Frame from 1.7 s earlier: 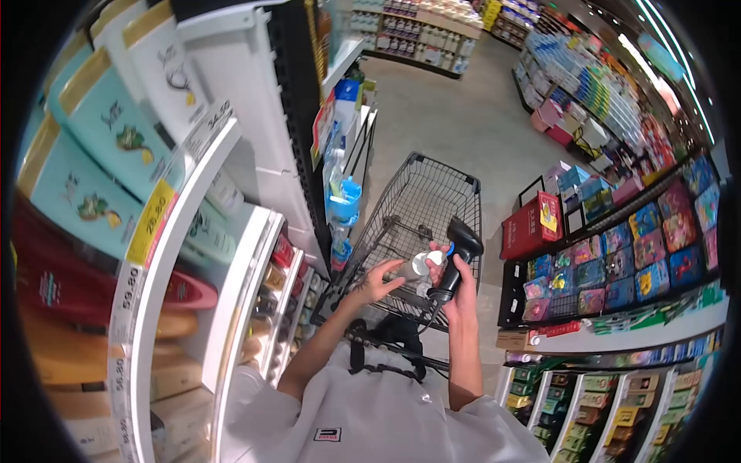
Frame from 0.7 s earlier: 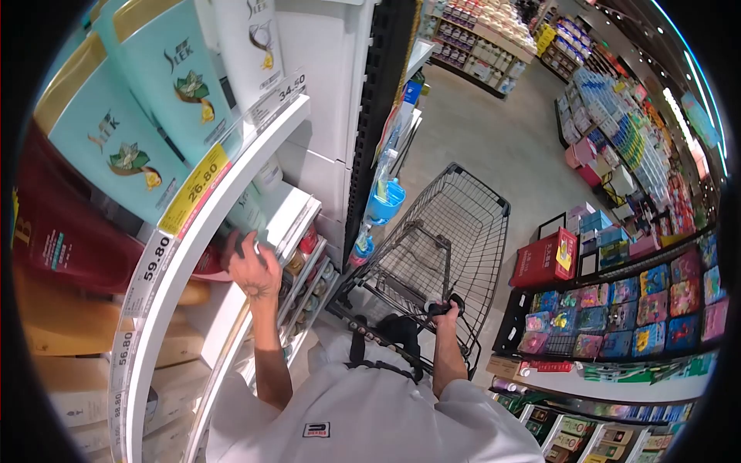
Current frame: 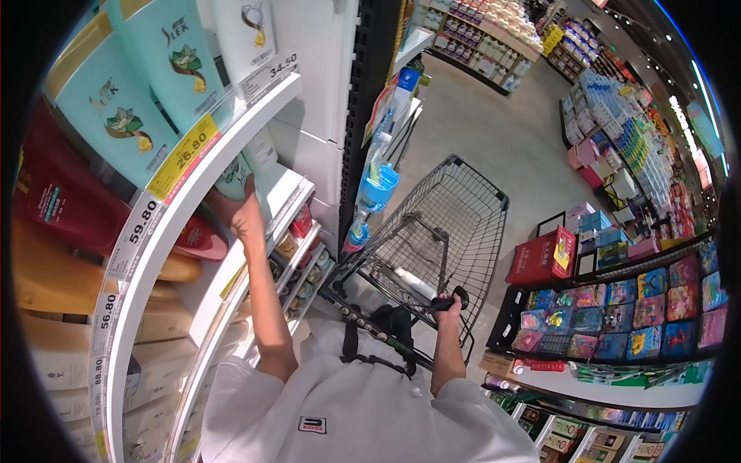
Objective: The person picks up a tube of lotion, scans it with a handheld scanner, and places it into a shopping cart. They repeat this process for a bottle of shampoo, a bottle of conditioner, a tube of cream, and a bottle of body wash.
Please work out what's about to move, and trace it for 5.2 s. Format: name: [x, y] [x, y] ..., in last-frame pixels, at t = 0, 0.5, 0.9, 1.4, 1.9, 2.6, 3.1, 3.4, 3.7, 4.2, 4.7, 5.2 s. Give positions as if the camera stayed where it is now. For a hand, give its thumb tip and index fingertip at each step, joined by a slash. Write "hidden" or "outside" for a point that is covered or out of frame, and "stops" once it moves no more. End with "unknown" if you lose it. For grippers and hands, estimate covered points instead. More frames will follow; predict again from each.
black handheld barcode scanner: [453, 300] [451, 296] [442, 290] [404, 312] [410, 306] [395, 314] [399, 309] [433, 274] [439, 272] [473, 259] [450, 296] [444, 300]
mint green pump bottle: [233, 176] [354, 245] [370, 270] [379, 288] [377, 279] [361, 277] [365, 282] [377, 302] [389, 304] [462, 258] [437, 295] [433, 301]
left hand: [254, 182]/[219, 176] [360, 251]/[355, 233] [360, 254]/[381, 259] [379, 269]/[391, 282] [373, 262]/[389, 274] [346, 258]/[385, 266] [354, 264]/[384, 270] [375, 284]/[387, 303] [381, 291]/[390, 305] [382, 285]/[390, 286] [198, 260]/[172, 268] [202, 219]/[162, 226]
right hand: [455, 293]/[451, 295] [451, 291]/[444, 294] [442, 294]/[428, 294] [409, 327]/[411, 327] [411, 325]/[415, 326] [401, 335]/[400, 328] [402, 330]/[398, 316] [432, 282]/[420, 269] [441, 278]/[426, 265] [472, 262]/[468, 249] [454, 292]/[446, 289] [449, 293]/[442, 293]

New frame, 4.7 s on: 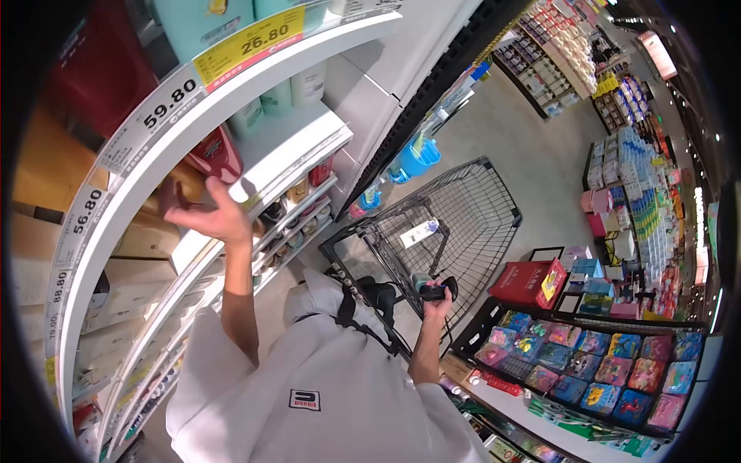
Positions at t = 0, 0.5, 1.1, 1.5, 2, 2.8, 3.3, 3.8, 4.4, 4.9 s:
black handheld barcode scanner: [442, 289] [434, 291] [435, 295] [436, 297] [435, 300] [435, 306] [414, 320] [386, 354] [344, 403] [327, 417]
black wire shopping cart: [434, 237] [434, 237] [434, 237] [434, 237] [434, 237] [462, 255] [453, 277] [410, 336] [340, 376] [320, 388]
mint green pump bottle: [424, 284] [421, 289] [420, 292] [421, 291] [420, 287] [270, 382] stops
red shampoo bottle: [215, 155] [217, 150] [297, 186] [222, 147] [217, 157] stops
left hand: [211, 176]/[179, 178] [229, 132]/[181, 127] [296, 187]/[275, 162] [244, 139]/[186, 133] [245, 190]/[216, 189] [377, 263]/[377, 249] [359, 282]/[363, 262] [327, 317]/[327, 303] [282, 374]/[279, 363] [196, 376]/[199, 376]
right hand: [448, 286]/[441, 281] [442, 286]/[434, 284] [442, 290]/[437, 289] [442, 291]/[436, 288] [444, 297]/[437, 294] [433, 308]/[421, 305] [410, 322]/[399, 318] [378, 357]/[368, 352] [340, 405]/[335, 399] [321, 420]/[317, 414]

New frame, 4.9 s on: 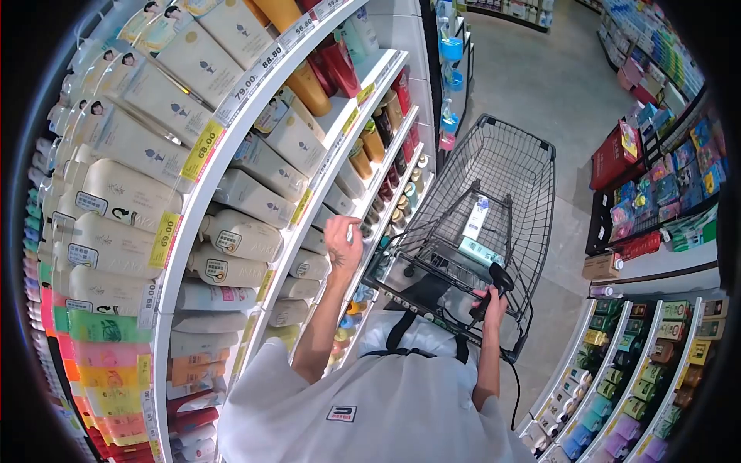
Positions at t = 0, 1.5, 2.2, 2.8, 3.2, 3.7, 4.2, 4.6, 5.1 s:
black handheld barcode scanner: [498, 281] [451, 354] [423, 378] [423, 381] [429, 398] outside outside outside [350, 461]
black wire shopping cart: [477, 220] [442, 280] [432, 287] [430, 290] [442, 305] stops
white squeeze tube: hidden [217, 323] [217, 323] [210, 334] [315, 380] [344, 396] [336, 377] [320, 370] [311, 364]
left hand: [356, 227]/[359, 224] [351, 379]/[353, 373] [206, 354]/[192, 344] [202, 414]/[195, 412] [331, 401]/[345, 404] [352, 434]/[380, 428] [327, 421]/[366, 411] [302, 427]/[338, 424] [286, 415]/[320, 400]
right hand: [493, 285]/[487, 286] [439, 353]/[442, 351] [412, 381]/[414, 377] [411, 385]/[410, 382] [420, 401]/[417, 393] outside outside outside outside

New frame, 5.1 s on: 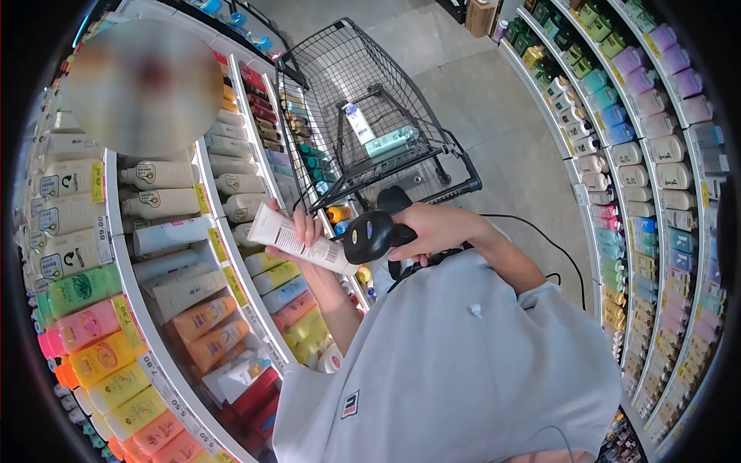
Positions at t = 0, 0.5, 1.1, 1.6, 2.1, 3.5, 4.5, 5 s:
black handheld barcode scanner: [373, 236] [374, 236] [385, 209] [368, 225] [380, 205] [404, 194] [377, 245] [382, 234]
black wire shopping cart: [362, 113] [362, 113] [362, 113] [362, 113] [362, 113] [362, 113] [362, 113] [366, 140]
white squeeze tube: [301, 241] [303, 183] [383, 156] stops
pale blue bottle with pink label: [174, 235] [174, 235] [174, 235] [174, 235] [213, 253] [275, 211] [375, 174] [375, 174]
left hand: [264, 251]/[273, 197] [278, 178]/[274, 171] [343, 189]/[341, 188] [183, 234]/[167, 262] [227, 229]/[200, 238] [274, 185]/[300, 179] [368, 178]/[360, 181] [371, 225]/[362, 218]
right hand: [392, 258]/[398, 250] [390, 258]/[393, 246] [402, 229]/[408, 223] [387, 245]/[386, 230] [396, 229]/[391, 214] [424, 220]/[432, 223] [397, 263]/[405, 259] [395, 248]/[400, 242]

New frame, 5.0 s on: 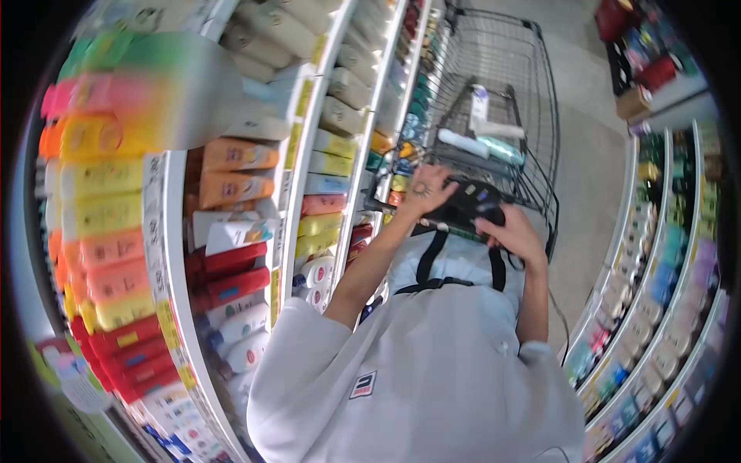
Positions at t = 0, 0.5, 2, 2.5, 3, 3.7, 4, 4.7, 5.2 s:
black handheld barcode scanner: [475, 204] [454, 244] [393, 331] [419, 319] [496, 285] [521, 276] stops
pale green squeeze tube: [252, 123] [252, 123] [388, 256] [386, 224] [473, 169] [487, 170] stops
orange squeeze tube: [240, 156] [240, 156] [240, 156] [240, 156] [240, 156] [240, 156] [219, 143] [329, 186] [420, 301]
left hand: [454, 186]/[449, 174] [243, 147]/[220, 141] [344, 269]/[384, 259] [343, 252]/[369, 222] [476, 207]/[466, 182] [238, 193]/[213, 188] [236, 138]/[232, 139] [275, 223]/[263, 208] [413, 300]/[437, 293]
right hand: [478, 223]/[482, 221] [455, 268]/[464, 262] [406, 354]/[404, 338] [415, 341]/[421, 337] [493, 295]/[506, 290] [512, 283]/[517, 279] [517, 280]/[522, 274] [514, 282]/[520, 281] [512, 277]/[520, 274]

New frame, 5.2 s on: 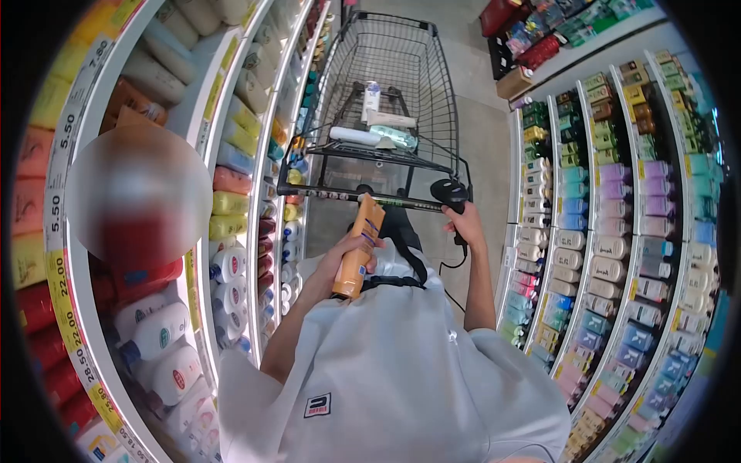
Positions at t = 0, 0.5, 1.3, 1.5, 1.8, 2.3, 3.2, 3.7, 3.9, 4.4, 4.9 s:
black handheld barcode scanner: [452, 197] [377, 239] [362, 242] [366, 223] [369, 216] [405, 157] [344, 148] [321, 173] [331, 159] [367, 168] [428, 173]
orange squeeze tube: [359, 247] [323, 204] [339, 208] [336, 199] [349, 151] [354, 150] [349, 117] stops
white and blue tube with gold cap: [145, 188] [145, 188] [145, 188] [145, 188] [145, 188] [145, 188] [145, 188] [147, 176] [220, 120] [336, 132] [350, 111]
left hand: [358, 232]/[377, 227] [334, 207]/[338, 197] [327, 208]/[331, 199] [323, 195]/[330, 186] [346, 137]/[353, 134] [356, 136]/[361, 136] [164, 179]/[123, 203] [154, 164]/[129, 181] [197, 126]/[230, 106] [343, 138]/[347, 130] [358, 103]/[362, 107]
right hand: [443, 205]/[448, 204] [389, 266]/[388, 250] [379, 263]/[380, 243] [381, 246]/[383, 227] [383, 238]/[389, 222] [419, 176]/[425, 167] [356, 157]/[364, 148] [331, 188]/[342, 178] [336, 181]/[346, 174] [380, 193]/[383, 179] [431, 196]/[436, 187]

